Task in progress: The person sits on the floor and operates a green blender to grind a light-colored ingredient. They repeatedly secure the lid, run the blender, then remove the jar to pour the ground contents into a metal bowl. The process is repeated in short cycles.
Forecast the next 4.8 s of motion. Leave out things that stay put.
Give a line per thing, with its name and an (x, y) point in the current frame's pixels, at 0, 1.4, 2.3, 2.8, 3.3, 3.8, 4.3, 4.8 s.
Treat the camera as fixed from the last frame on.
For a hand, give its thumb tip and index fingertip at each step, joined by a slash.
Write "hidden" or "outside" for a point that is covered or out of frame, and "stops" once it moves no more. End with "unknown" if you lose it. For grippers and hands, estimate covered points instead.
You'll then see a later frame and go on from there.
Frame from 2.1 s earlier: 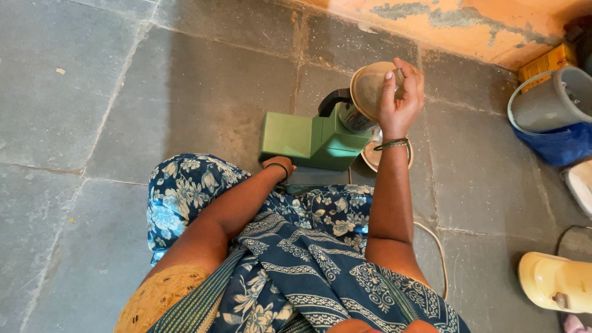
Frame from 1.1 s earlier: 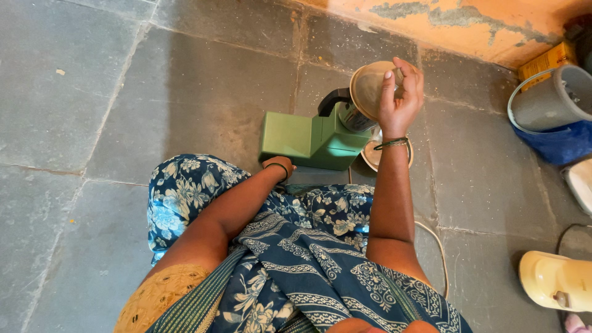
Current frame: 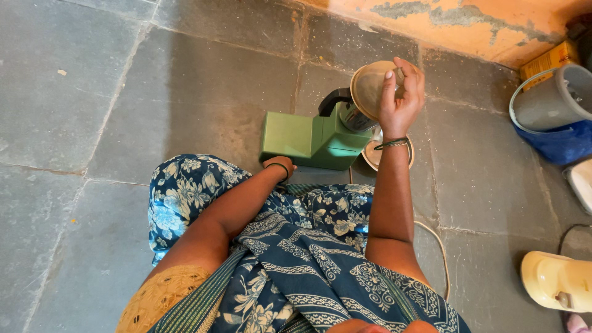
right hand: (392, 72)/(397, 61) (392, 73)/(398, 61) (392, 73)/(398, 61) (393, 73)/(400, 60) (395, 73)/(411, 54) (395, 73)/(438, 53) (393, 72)/(423, 52) (394, 72)/(407, 57)

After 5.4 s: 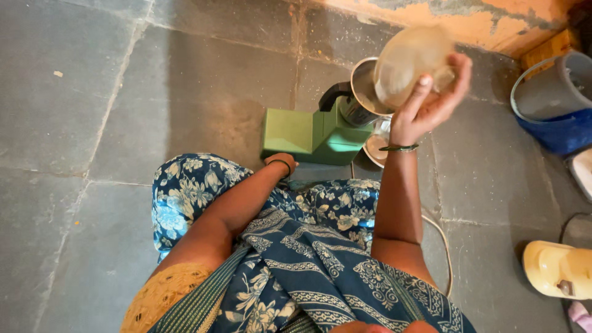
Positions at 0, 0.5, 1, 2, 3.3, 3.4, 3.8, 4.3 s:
translucent domed blender lid: (413, 67) (288, 121) (291, 133) stops
steel blender jar with black handle: (366, 95) (366, 95) (366, 95) (381, 94) (398, 99) (398, 100) (400, 103) (402, 104)
right hand: (420, 73)/(450, 54) (283, 120)/(287, 105) (299, 128)/(303, 112) (364, 101)/(371, 100) (432, 99)/(421, 109) (430, 101)/(419, 111) (432, 105)/(420, 113) (434, 110)/(422, 117)

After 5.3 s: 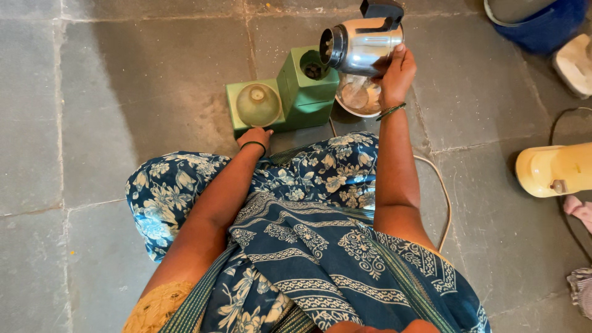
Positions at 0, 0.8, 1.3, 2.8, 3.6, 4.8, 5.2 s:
steel blender jar with black handle: (364, 45) (388, 47) (369, 39) (322, 40) stops
round steel bowl: (361, 93) (361, 93) (361, 93) (361, 93) (423, 41) hidden outside
right hand: (401, 45)/(389, 54) (422, 63)/(407, 57) (408, 42)/(395, 45) (390, 86)/(420, 101) (414, 67)/(414, 63) (371, 43)/(376, 35) (361, 47)/(369, 34)

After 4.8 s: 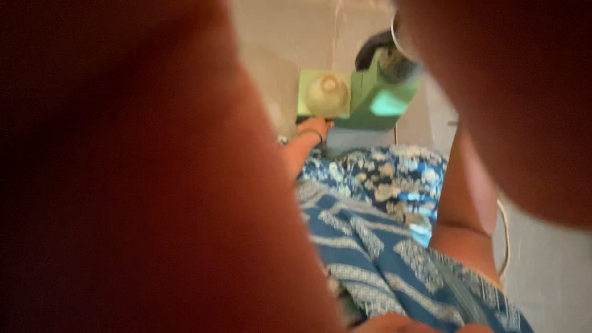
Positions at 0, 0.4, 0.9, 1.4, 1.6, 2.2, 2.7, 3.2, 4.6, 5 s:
translucent domed blender lid: (327, 95) (327, 95) (327, 95) (327, 95) (327, 95) (327, 95) (327, 95) (320, 91) (426, 20) (425, 25)
round steel bowl: hidden outside (437, 49) (460, 93) (445, 92) (440, 97) (433, 97) stops
right hand: (469, 55)/(477, 48) (456, 58)/(469, 46) (475, 82)/(486, 72) (456, 116)/(455, 112) (445, 114)/(444, 112) (438, 122)/(433, 120) (470, 104)/(499, 112) (321, 97)/(322, 80) outside outside

